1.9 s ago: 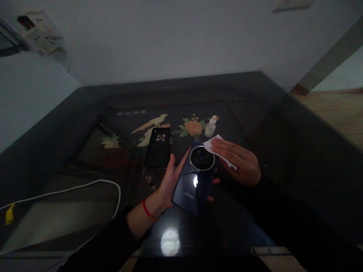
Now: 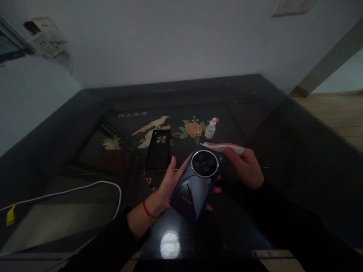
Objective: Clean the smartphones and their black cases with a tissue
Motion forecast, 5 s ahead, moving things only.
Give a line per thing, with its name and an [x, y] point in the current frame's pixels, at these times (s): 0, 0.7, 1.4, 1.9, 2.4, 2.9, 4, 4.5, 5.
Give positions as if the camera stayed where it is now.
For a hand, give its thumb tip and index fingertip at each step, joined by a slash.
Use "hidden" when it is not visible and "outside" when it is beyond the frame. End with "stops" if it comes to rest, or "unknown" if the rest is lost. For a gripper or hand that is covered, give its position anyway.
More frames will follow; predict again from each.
dark blue smartphone: [196, 183] [190, 174] [188, 176] [187, 181] [187, 176] [186, 171] [188, 165] [197, 171] [196, 177]
white folded tissue: [223, 148] [221, 151] [206, 172] [206, 176] [201, 192] [193, 217] [196, 198] [188, 186] [196, 182]
left hand: [175, 155]/[201, 153] [169, 152]/[191, 148] [172, 155]/[191, 151] [172, 154]/[194, 151] [171, 153]/[194, 152] [170, 152]/[194, 150] [170, 152]/[193, 148] [178, 159]/[207, 166] [185, 166]/[204, 167]
right hand: [222, 148]/[209, 148] [223, 150]/[211, 143] [212, 186]/[201, 173] [214, 189]/[202, 177] [211, 199]/[195, 192] [206, 215]/[189, 210] [205, 206]/[188, 199] [196, 199]/[182, 189] [201, 198]/[187, 188]

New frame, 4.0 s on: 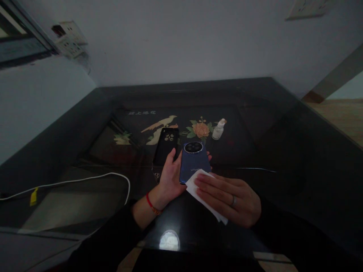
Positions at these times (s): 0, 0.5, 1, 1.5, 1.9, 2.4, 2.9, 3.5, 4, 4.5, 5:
dark blue smartphone: [195, 162] [204, 169] [203, 175] [210, 188] [208, 186] [202, 173] [206, 185] [194, 167] [195, 166] [211, 157] [211, 164]
white folded tissue: [204, 193] [197, 181] [204, 177] [225, 151] [226, 149] [228, 152] [214, 153] [229, 143] [236, 149] stops
left hand: [178, 149]/[200, 147] [186, 157]/[214, 164] [192, 164]/[210, 166] [199, 167]/[219, 169] [197, 164]/[218, 168] [185, 156]/[210, 157] [192, 160]/[214, 163] [179, 151]/[202, 152] [193, 154]/[196, 148] [202, 156]/[188, 133] [160, 146]/[159, 134]
right hand: [212, 202]/[195, 193] [203, 194]/[190, 184] [208, 194]/[195, 184] [224, 168]/[213, 154] [229, 161]/[216, 151] [230, 148]/[219, 147] [219, 161]/[207, 149] [234, 146]/[225, 138] [225, 148]/[223, 154] [211, 159]/[209, 165] [211, 162]/[210, 168]

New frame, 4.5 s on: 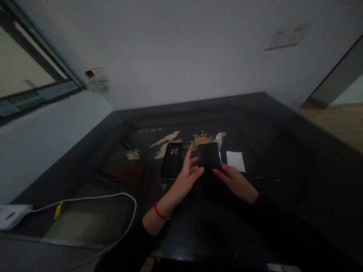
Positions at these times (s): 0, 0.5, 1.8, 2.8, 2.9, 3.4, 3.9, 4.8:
dark blue smartphone: [211, 168] [212, 174] [209, 173] [198, 169] [195, 165] [198, 167] [211, 184] [211, 183]
black phone case with charm: [172, 160] [174, 161] [203, 175] [198, 170] [195, 166] [198, 168] [211, 185] [211, 184]
left hand: [202, 167]/[190, 147] [166, 160]/[165, 149] [201, 173]/[194, 157] [199, 169]/[190, 154] [195, 166]/[187, 152] [198, 169]/[188, 152] [211, 185]/[204, 163] [210, 182]/[201, 162]
right hand: [211, 170]/[211, 175] [211, 172]/[211, 179] [212, 177]/[210, 178] [208, 179]/[210, 182] [210, 181]/[206, 181] [209, 183]/[213, 186] [224, 160]/[216, 156] [220, 164]/[217, 156]

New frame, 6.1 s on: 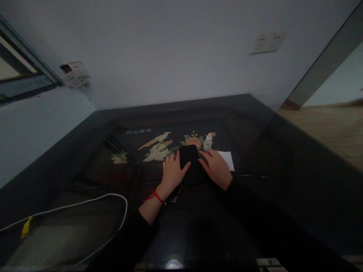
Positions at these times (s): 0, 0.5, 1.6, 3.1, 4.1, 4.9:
white folded tissue: [226, 160] [212, 166] [211, 165] [209, 163] stops
left hand: [189, 162]/[178, 152] [188, 161]/[179, 150] [188, 162]/[179, 151] [160, 161]/[161, 171] [169, 158]/[171, 165] [181, 154]/[175, 147]
right hand: [201, 158]/[201, 152] [211, 168]/[208, 161] [212, 165]/[213, 158] [225, 157]/[234, 169] [218, 151]/[216, 156] [203, 165]/[200, 160]

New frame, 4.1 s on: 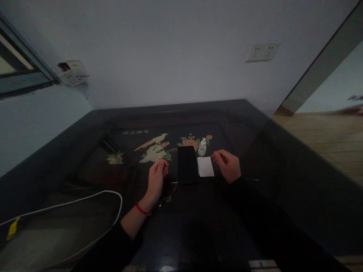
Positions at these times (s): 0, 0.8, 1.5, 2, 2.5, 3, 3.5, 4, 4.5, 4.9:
dark blue smartphone: [188, 164] [187, 164] [188, 164] [188, 164] [188, 164] [183, 162] [191, 169] [185, 166] [183, 171] [184, 172]
black phone case with charm: [188, 165] [187, 165] [188, 165] [188, 166] [188, 165] [183, 163] [191, 169] [185, 166] [183, 171] [184, 172]
left hand: [165, 160]/[167, 167] [177, 156]/[172, 149] [177, 161]/[175, 155] [179, 164]/[177, 157] [180, 167]/[177, 157] [179, 167]/[177, 155] [181, 169]/[180, 156] [166, 160]/[166, 155] [164, 164]/[164, 157] [165, 164]/[166, 158]
right hand: [213, 154]/[211, 159] [199, 168]/[196, 162] [198, 168]/[195, 160] [198, 168]/[195, 162] [200, 166]/[197, 160] [195, 171]/[193, 164] [208, 155]/[204, 151] [202, 172]/[201, 165] [208, 187]/[204, 179] [209, 186]/[205, 179]

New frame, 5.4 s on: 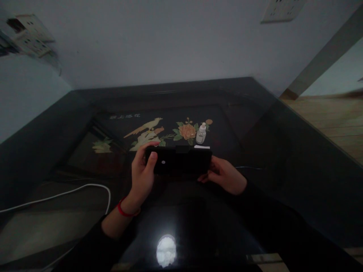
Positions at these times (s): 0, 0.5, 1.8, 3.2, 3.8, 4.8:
dark blue smartphone: [178, 160] [179, 162] [181, 166] [182, 171] [184, 172] [191, 181]
black phone case with charm: [178, 160] [179, 162] [181, 166] [182, 171] [184, 172] [211, 171]
right hand: [207, 177]/[201, 168] [207, 179]/[200, 168] [209, 174]/[202, 168] [213, 184]/[201, 176] [207, 183]/[193, 167] [201, 181]/[200, 170]

